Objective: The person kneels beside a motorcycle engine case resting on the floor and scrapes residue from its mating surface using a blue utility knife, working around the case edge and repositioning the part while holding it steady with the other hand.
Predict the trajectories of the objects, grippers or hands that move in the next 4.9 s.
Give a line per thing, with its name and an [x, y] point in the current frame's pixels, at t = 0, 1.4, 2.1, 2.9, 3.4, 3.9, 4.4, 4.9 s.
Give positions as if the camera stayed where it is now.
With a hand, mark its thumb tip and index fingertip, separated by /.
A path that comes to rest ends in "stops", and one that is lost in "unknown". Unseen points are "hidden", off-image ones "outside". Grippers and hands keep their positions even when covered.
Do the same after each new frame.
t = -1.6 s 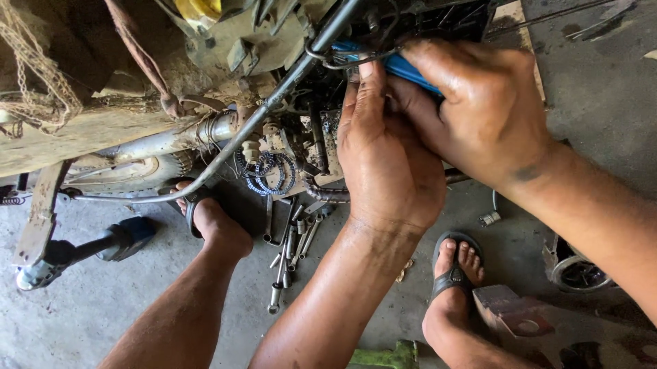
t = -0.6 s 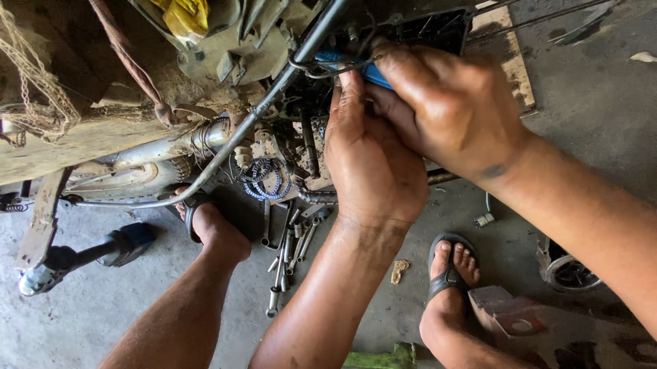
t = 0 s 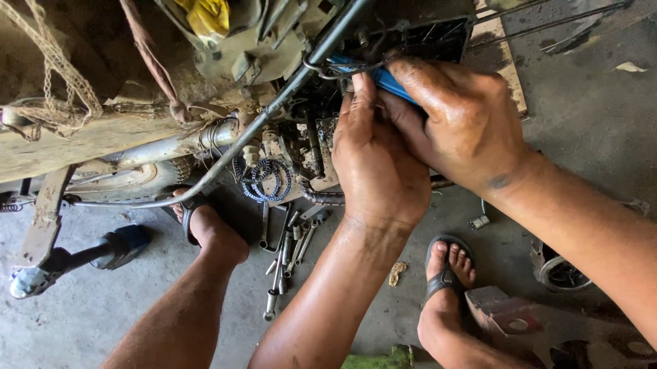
left hand: [353, 83]/[381, 65] [347, 86]/[373, 73] [345, 85]/[370, 71] [340, 82]/[372, 61] [341, 81]/[373, 62] [338, 80]/[371, 62] [343, 84]/[372, 70] [345, 83]/[377, 63]
right hand: [388, 93]/[390, 67] [383, 94]/[382, 71] [376, 95]/[373, 70] [383, 101]/[384, 62] [385, 103]/[384, 62] [376, 99]/[380, 58] [375, 99]/[381, 63] [372, 96]/[378, 67]

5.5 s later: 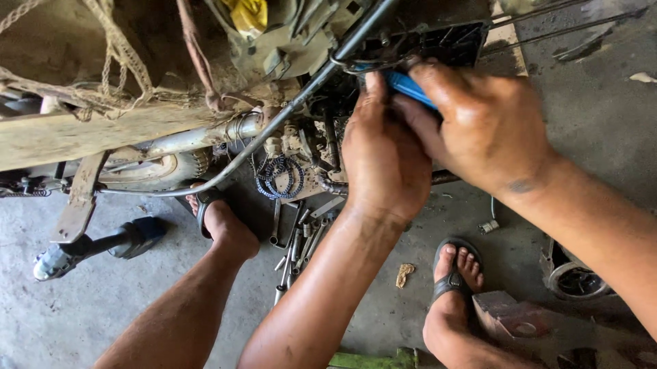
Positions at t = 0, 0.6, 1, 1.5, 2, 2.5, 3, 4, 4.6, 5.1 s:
blue utility knife: [406, 85] [395, 75] [396, 77] [405, 77] [394, 74] [396, 73] [396, 74] [395, 73] [379, 75] [468, 104]
left hand: [365, 79]/[399, 72] [364, 76]/[392, 62] [363, 77]/[393, 69] [366, 74]/[391, 63] [372, 74]/[390, 75] [368, 73]/[384, 62] [366, 78]/[382, 72] [370, 80]/[381, 64] [351, 77]/[377, 69] [413, 165]/[384, 116]
right hand: [399, 100]/[412, 76] [385, 90]/[395, 65] [395, 89]/[388, 56] [409, 83]/[409, 83] [414, 89]/[414, 73] [403, 88]/[406, 79] [401, 90]/[407, 73] [400, 87]/[404, 69] [382, 92]/[379, 75] [490, 129]/[508, 131]

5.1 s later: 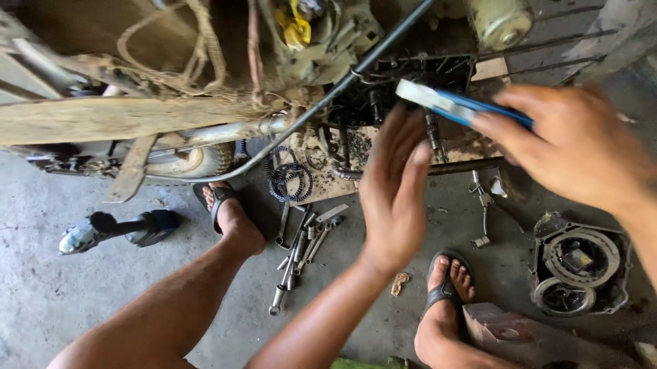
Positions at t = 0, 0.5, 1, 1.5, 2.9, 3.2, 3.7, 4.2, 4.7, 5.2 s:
blue utility knife: [464, 107] [418, 208] [374, 146] [362, 130] stops
left hand: [423, 141]/[400, 108] [336, 183]/[349, 185] [329, 156]/[345, 154] [330, 168]/[344, 145] [354, 149]/[365, 155] [349, 147]/[362, 158] [349, 141]/[366, 143] [347, 141]/[367, 148] stops
right hand: [481, 125]/[496, 129] [421, 217]/[436, 224] [382, 168]/[373, 169] [369, 147]/[363, 140] [368, 146]/[363, 138] [369, 145]/[362, 139] [367, 144]/[362, 136] [368, 141]/[364, 135] [368, 145]/[363, 139] [366, 141]/[359, 135]

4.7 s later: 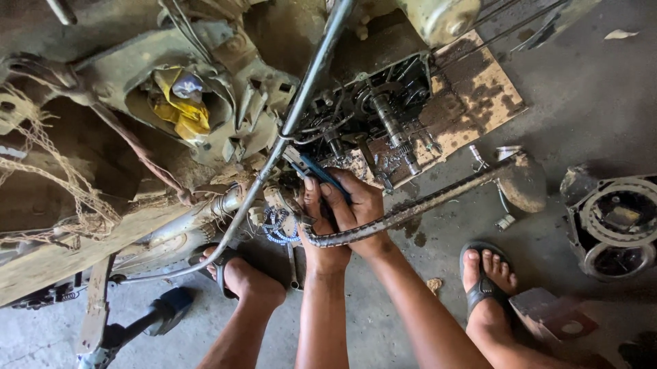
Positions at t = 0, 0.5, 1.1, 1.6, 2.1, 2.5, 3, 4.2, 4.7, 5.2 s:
blue utility knife: [314, 170] [312, 169] [318, 178] [319, 171] [320, 167] [331, 167] [369, 163] [394, 160] [380, 160] [366, 171]
left hand: [303, 185]/[323, 179] [299, 181]/[326, 181] [306, 184]/[325, 176] [306, 182]/[323, 176] [307, 182]/[324, 180] [307, 180]/[325, 179] [311, 181]/[333, 183] [309, 180]/[333, 174] [305, 186]/[320, 179] [301, 188]/[319, 193]

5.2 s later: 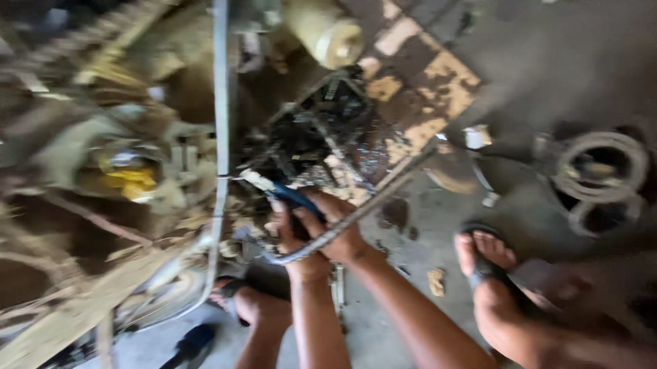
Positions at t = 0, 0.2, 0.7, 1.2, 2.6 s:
blue utility knife: [285, 194] [342, 213] [350, 251] [326, 316] [326, 316]
left hand: [274, 210]/[294, 210] [274, 207]/[306, 189] [279, 195]/[308, 179] [272, 203]/[303, 197] [262, 195]/[293, 185]
right hand: [301, 207]/[298, 196] [335, 218]/[339, 207] [358, 233]/[364, 231] [354, 239]/[360, 239] [332, 272]/[335, 263]

